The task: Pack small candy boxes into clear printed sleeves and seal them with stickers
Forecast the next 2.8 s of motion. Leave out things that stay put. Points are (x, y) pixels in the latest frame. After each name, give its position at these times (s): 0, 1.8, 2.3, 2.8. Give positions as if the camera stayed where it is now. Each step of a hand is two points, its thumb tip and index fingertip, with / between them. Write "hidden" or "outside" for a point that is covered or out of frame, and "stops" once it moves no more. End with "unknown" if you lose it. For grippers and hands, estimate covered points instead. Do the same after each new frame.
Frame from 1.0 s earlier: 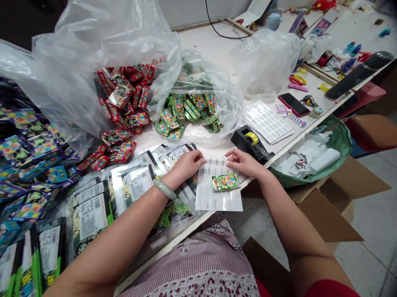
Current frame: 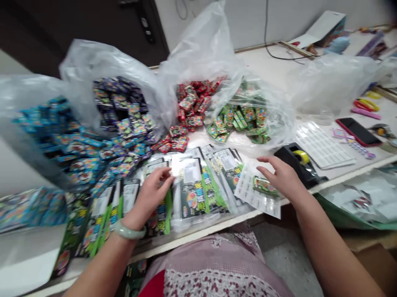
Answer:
white sticker sheet: (259, 188) hidden hidden outside
green candy box: (266, 186) hidden hidden outside

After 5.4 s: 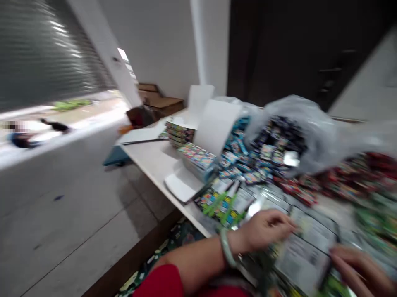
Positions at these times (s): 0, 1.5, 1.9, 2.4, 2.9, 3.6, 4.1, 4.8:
clear printed sleeve: (299, 266) (314, 272) (333, 288) (320, 279) (309, 272) (333, 288) (328, 285) (324, 282)
left hand: (301, 234)/(293, 236) (308, 235)/(312, 237) (314, 232)/(317, 236) unknown
right hand: (318, 245)/(310, 241) (338, 258)/(334, 255) (350, 262)/(351, 260) outside outside outside (342, 251)/(354, 262) (325, 246)/(334, 251)

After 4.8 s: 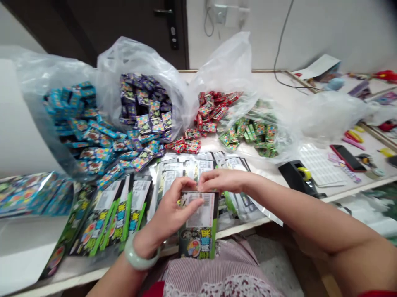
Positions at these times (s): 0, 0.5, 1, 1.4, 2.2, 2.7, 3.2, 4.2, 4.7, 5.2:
clear printed sleeve: (198, 224) (168, 194) (173, 199) (176, 202) (161, 196) (170, 197) (179, 196) (161, 194) (161, 195) (167, 194)
green candy box: hidden hidden (241, 146) (249, 146) (222, 174) (224, 176) (205, 191) hidden hidden hidden
red candy box: hidden hidden hidden hidden hidden hidden hidden (192, 147) (204, 172) (195, 179)
left hand: (200, 198)/(199, 187) (141, 177)/(140, 175) unknown
right hand: (195, 194)/(201, 192) (244, 138)/(246, 132) (247, 148)/(248, 145) (256, 145)/(256, 148) (224, 182)/(225, 174) (224, 187)/(218, 165) (210, 200)/(197, 179) (192, 146)/(196, 145) (203, 167)/(200, 156) (202, 192)/(190, 169)

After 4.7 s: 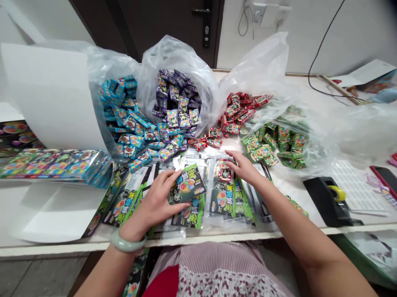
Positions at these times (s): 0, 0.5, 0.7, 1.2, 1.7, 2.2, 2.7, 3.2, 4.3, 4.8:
clear printed sleeve: (185, 186) (190, 186) (188, 189) (191, 195) (162, 192) (144, 196) (165, 191) (180, 195) (154, 196) (155, 191)
red candy box: (225, 171) (219, 176) (216, 181) (215, 191) hidden hidden hidden hidden hidden hidden
purple candy box: hidden (168, 152) (168, 152) (168, 152) (168, 152) (179, 155) (211, 174) (208, 191) hidden hidden
left hand: (186, 201)/(183, 170) (190, 204)/(189, 171) (189, 207)/(189, 172) (192, 218)/(192, 179) (170, 211)/(160, 176) (151, 212)/(138, 180) (169, 208)/(163, 176) (181, 214)/(180, 178) (161, 212)/(150, 177) (159, 206)/(149, 176)
right hand: (225, 166)/(223, 154) (224, 190)/(216, 166) (223, 197)/(210, 174) (218, 205)/(204, 179) (187, 161)/(183, 158) (185, 152)/(186, 150) (211, 189)/(208, 164) (218, 201)/(195, 183) (175, 141)/(178, 135) (205, 150)/(206, 150)

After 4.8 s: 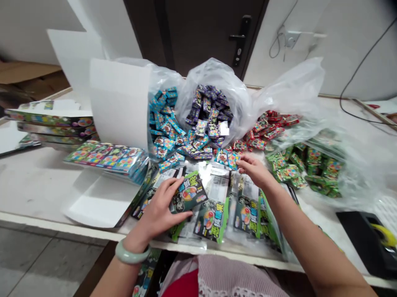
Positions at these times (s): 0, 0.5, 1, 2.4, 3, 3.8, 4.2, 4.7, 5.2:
clear printed sleeve: (187, 193) (198, 193) (207, 197) (221, 202) (241, 224) (242, 243) (244, 241) stops
blue candy box: (228, 158) (241, 189) (250, 190) (243, 199) (243, 202) (243, 207) (244, 206) (247, 204) (247, 211)
left hand: (188, 209)/(185, 178) (199, 209)/(197, 178) (207, 215)/(208, 181) (219, 222)/(220, 185) (237, 207)/(229, 189) (237, 228)/(231, 204) (238, 224)/(235, 205) (238, 205)/(236, 197) (242, 202)/(240, 206)
right hand: (236, 161)/(235, 161) (259, 191)/(247, 188) (251, 205)/(249, 192) (246, 221)/(239, 187) (253, 202)/(246, 190) (262, 217)/(264, 203) (259, 215)/(256, 209) (257, 210)/(257, 210) (253, 206)/(255, 211)

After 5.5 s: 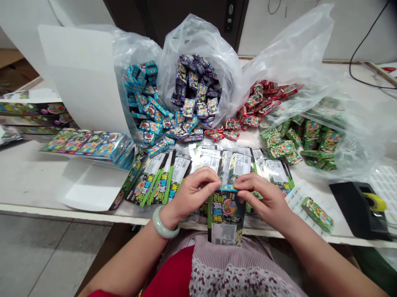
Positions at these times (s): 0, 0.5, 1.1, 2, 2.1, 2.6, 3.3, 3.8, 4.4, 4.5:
clear printed sleeve: (226, 215) (230, 217) (236, 210) (238, 210) (240, 211) (238, 216) (234, 213) (17, 135) (74, 141) (74, 141)
left hand: (220, 185)/(220, 189) (226, 194)/(228, 187) (223, 184)/(225, 181) (229, 181)/(230, 178) (232, 182)/(231, 179) (232, 184)/(235, 186) (237, 193)/(230, 178) outside (146, 169)/(141, 150) (207, 197)/(202, 172)
right hand: (240, 193)/(235, 192) (244, 193)/(242, 192) (254, 187)/(251, 178) (348, 207)/(345, 211) (346, 204)/(343, 208) (239, 181)/(243, 186) (235, 184)/(235, 182) (239, 171)/(233, 172) (222, 165)/(219, 159) (208, 172)/(206, 154)

